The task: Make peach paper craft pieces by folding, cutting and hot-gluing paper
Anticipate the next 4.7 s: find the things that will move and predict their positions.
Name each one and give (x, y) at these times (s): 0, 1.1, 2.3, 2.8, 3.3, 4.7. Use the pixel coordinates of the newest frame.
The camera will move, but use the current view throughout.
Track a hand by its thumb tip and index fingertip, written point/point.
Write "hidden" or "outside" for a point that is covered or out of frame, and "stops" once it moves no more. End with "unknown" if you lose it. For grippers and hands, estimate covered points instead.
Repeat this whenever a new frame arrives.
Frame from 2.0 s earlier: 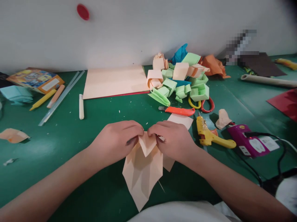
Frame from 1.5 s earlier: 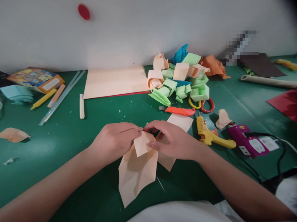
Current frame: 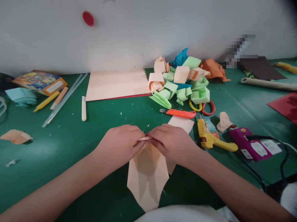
folded peach origami paper: (148, 171) (152, 172) (143, 174) (146, 170) (145, 171) (148, 154)
left hand: (144, 139)/(141, 143) (144, 139)/(140, 146) (134, 143)/(134, 149) (138, 138)/(135, 144) (138, 137)/(136, 143) (129, 128)/(130, 131)
right hand: (151, 139)/(149, 140) (154, 138)/(152, 140) (152, 138)/(149, 140) (151, 136)/(147, 136) (151, 134)/(149, 137) (151, 136)/(148, 119)

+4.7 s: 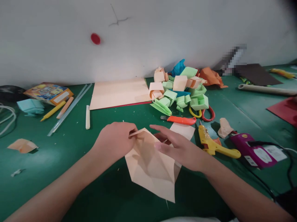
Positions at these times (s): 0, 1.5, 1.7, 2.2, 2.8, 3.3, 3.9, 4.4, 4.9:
folded peach origami paper: (151, 162) (140, 136) (143, 154) (141, 149) (142, 146) (147, 155) (148, 150) (151, 150) (153, 152)
left hand: (131, 136)/(133, 139) (119, 133)/(108, 143) (129, 148)/(107, 160) (130, 140)/(119, 152) (120, 135)/(117, 131) (135, 135)/(134, 133) (136, 132)/(139, 123) (142, 134)/(140, 121) (144, 132)/(142, 123)
right hand: (153, 143)/(150, 126) (165, 127)/(160, 117) (165, 127)/(161, 116) (158, 141)/(159, 112) (157, 141)/(151, 142) (157, 139)/(151, 137) (163, 138)/(151, 140) (162, 138)/(150, 137) (159, 141)/(154, 141)

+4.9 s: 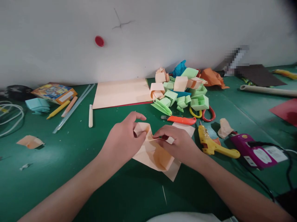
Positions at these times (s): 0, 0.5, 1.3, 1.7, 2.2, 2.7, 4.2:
folded peach origami paper: (153, 150) (158, 152) (160, 156) (159, 158) (159, 148) (160, 144) (162, 147)
left hand: (145, 131)/(143, 122) (147, 139)/(154, 129) (151, 138)/(156, 127) (149, 141)/(143, 147) (147, 140)/(135, 146) (151, 143)/(140, 150) (154, 146)/(152, 147)
right hand: (158, 140)/(154, 140) (158, 139)/(157, 133) (158, 142)/(158, 140) (160, 144)/(160, 146) (163, 136)/(163, 138) (166, 134)/(168, 135) (164, 137)/(166, 138)

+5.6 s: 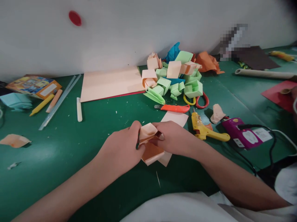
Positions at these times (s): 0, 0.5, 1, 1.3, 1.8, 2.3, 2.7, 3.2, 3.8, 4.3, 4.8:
left hand: (139, 143)/(138, 139) (141, 140)/(137, 147) (144, 139)/(141, 146) (141, 140)/(137, 141) (138, 142)/(137, 148) (140, 138)/(136, 142) (161, 157)/(147, 146) (156, 157)/(145, 144) (142, 139)/(140, 134) (140, 138)/(137, 142) (145, 133)/(140, 135)
right hand: (153, 139)/(153, 139) (154, 137)/(154, 137) (154, 141)/(152, 140) (152, 138)/(156, 139) (153, 139)/(152, 141) (150, 136)/(153, 140) (152, 135)/(155, 137) (150, 134)/(155, 137) (151, 137)/(150, 139) (151, 134)/(148, 135) (150, 134)/(149, 134)

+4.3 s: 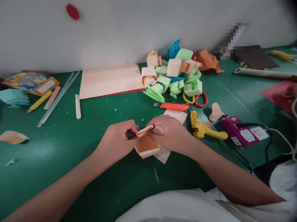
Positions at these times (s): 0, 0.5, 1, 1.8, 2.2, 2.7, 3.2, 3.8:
folded peach origami paper: (147, 142) (147, 141) (148, 143) (146, 146) (148, 146) (143, 140) (143, 135) (143, 140)
left hand: (139, 135)/(135, 139) (144, 130)/(139, 133) (142, 133)/(133, 139) (136, 137)/(137, 144) (136, 136)/(137, 140) (136, 132)/(130, 139) (135, 131)/(135, 133) (137, 132)/(136, 134)
right hand: (150, 132)/(147, 132) (149, 132)/(148, 131) (149, 132)/(148, 133) (153, 137)/(151, 139) (151, 135)/(151, 139) (142, 145)/(144, 137) (142, 143)/(143, 134) (150, 135)/(153, 130)

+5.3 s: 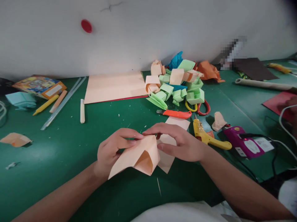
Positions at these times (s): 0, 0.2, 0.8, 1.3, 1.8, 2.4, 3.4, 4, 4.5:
folded peach origami paper: (141, 156) (143, 150) (141, 140) (142, 141) (139, 136) (139, 136) (143, 135) (145, 141) (145, 141)
left hand: (140, 148)/(134, 146) (135, 137)/(131, 142) (135, 135)/(132, 141) (137, 136)/(135, 142) (135, 133)/(131, 137) (136, 135)/(131, 142) (135, 137)/(135, 146) (135, 138)/(132, 147) (136, 136)/(132, 146)
right hand: (157, 145)/(144, 135) (159, 146)/(145, 129) (144, 155)/(141, 138) (142, 162)/(138, 148) (145, 154)/(141, 139) (149, 153)/(131, 134) (151, 126)/(146, 163) (152, 129)/(147, 150) (148, 136)/(151, 145)

